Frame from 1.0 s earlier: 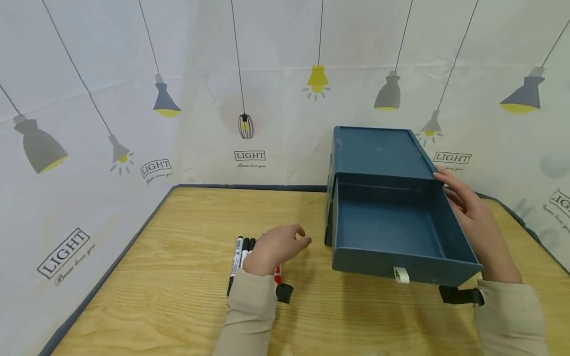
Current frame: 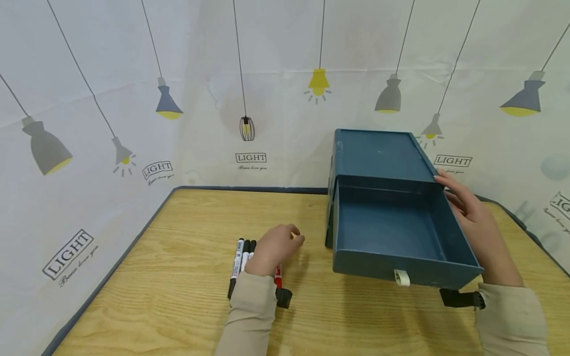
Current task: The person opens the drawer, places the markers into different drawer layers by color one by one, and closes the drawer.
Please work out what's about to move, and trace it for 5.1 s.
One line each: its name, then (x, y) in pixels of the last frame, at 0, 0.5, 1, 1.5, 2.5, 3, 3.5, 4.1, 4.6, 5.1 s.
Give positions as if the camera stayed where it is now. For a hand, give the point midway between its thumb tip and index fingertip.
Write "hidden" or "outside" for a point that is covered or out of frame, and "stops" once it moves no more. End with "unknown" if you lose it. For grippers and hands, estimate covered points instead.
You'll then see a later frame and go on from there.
red-capped white marker: (279, 270) (279, 270) (279, 270) (285, 269) (293, 258) (297, 257) (305, 245) (320, 241) (320, 238) (323, 226)
left hand: (302, 234) (302, 241) (297, 242) (300, 241) (310, 235) (316, 232) (320, 228) (322, 225) (321, 220) (327, 206)

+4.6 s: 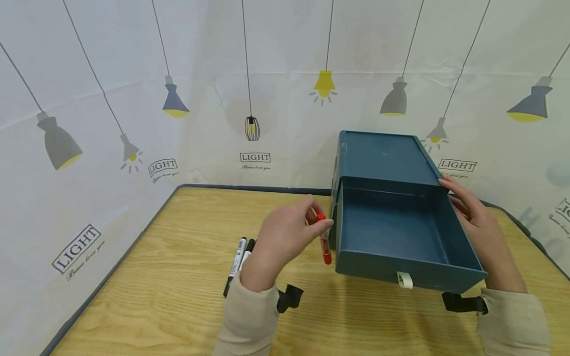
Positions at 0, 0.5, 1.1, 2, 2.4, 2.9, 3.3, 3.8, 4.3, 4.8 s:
red-capped white marker: (324, 239) (329, 227) (329, 211) (324, 199) (339, 205) (371, 215) (379, 231) (379, 236) (382, 239) (384, 239)
left hand: (325, 221) (332, 208) (329, 196) (313, 186) (324, 190) (346, 202) (354, 214) (358, 220) (360, 226) (362, 227)

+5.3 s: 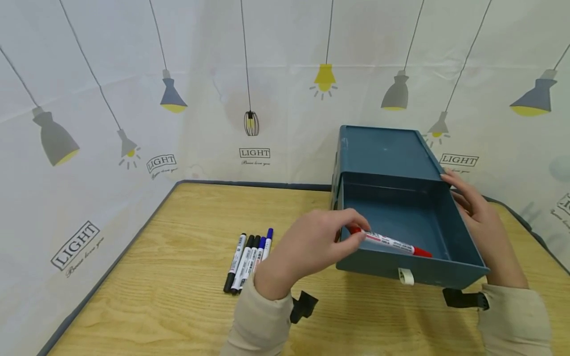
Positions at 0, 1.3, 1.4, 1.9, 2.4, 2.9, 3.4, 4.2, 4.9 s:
teal top drawer with white pull tab: (402, 231) (402, 231) (402, 231) (402, 231) (402, 231) (402, 231) (401, 232) (403, 224) (404, 217)
left hand: (362, 232) (356, 240) (356, 240) (355, 245) (363, 241) (354, 234) (341, 247) (344, 239) (348, 230)

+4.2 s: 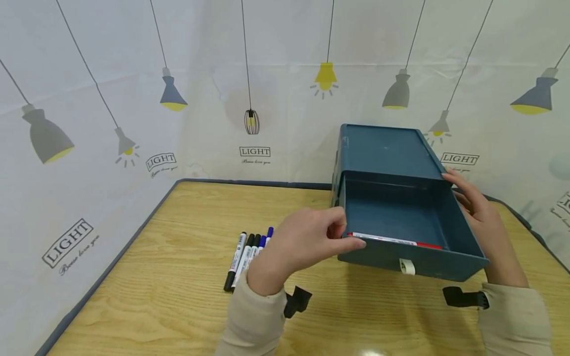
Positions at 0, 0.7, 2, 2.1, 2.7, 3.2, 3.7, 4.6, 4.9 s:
teal top drawer with white pull tab: (403, 225) (404, 218) (402, 210) (402, 209) (401, 203) (400, 202) (397, 196) (394, 192) (392, 188)
left hand: (344, 240) (347, 231) (344, 217) (343, 216) (343, 208) (344, 208) (352, 204) stops

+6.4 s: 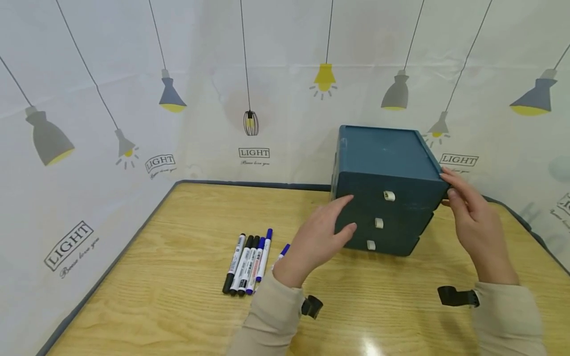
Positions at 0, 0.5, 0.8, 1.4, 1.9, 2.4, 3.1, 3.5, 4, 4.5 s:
left hand: (352, 210) (340, 218) (323, 227) (314, 229) (351, 235) (380, 225) (380, 228) (380, 229) (382, 233) (383, 238)

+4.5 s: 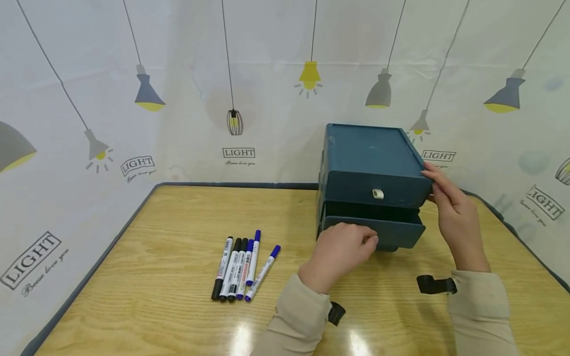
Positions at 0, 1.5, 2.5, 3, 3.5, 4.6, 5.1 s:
teal middle drawer with white pull tab: (371, 224) (372, 237) (373, 238) (373, 239) (374, 244) stops
left hand: (374, 235) (379, 271) (386, 271) (380, 276) (381, 283) (336, 246) (315, 238)

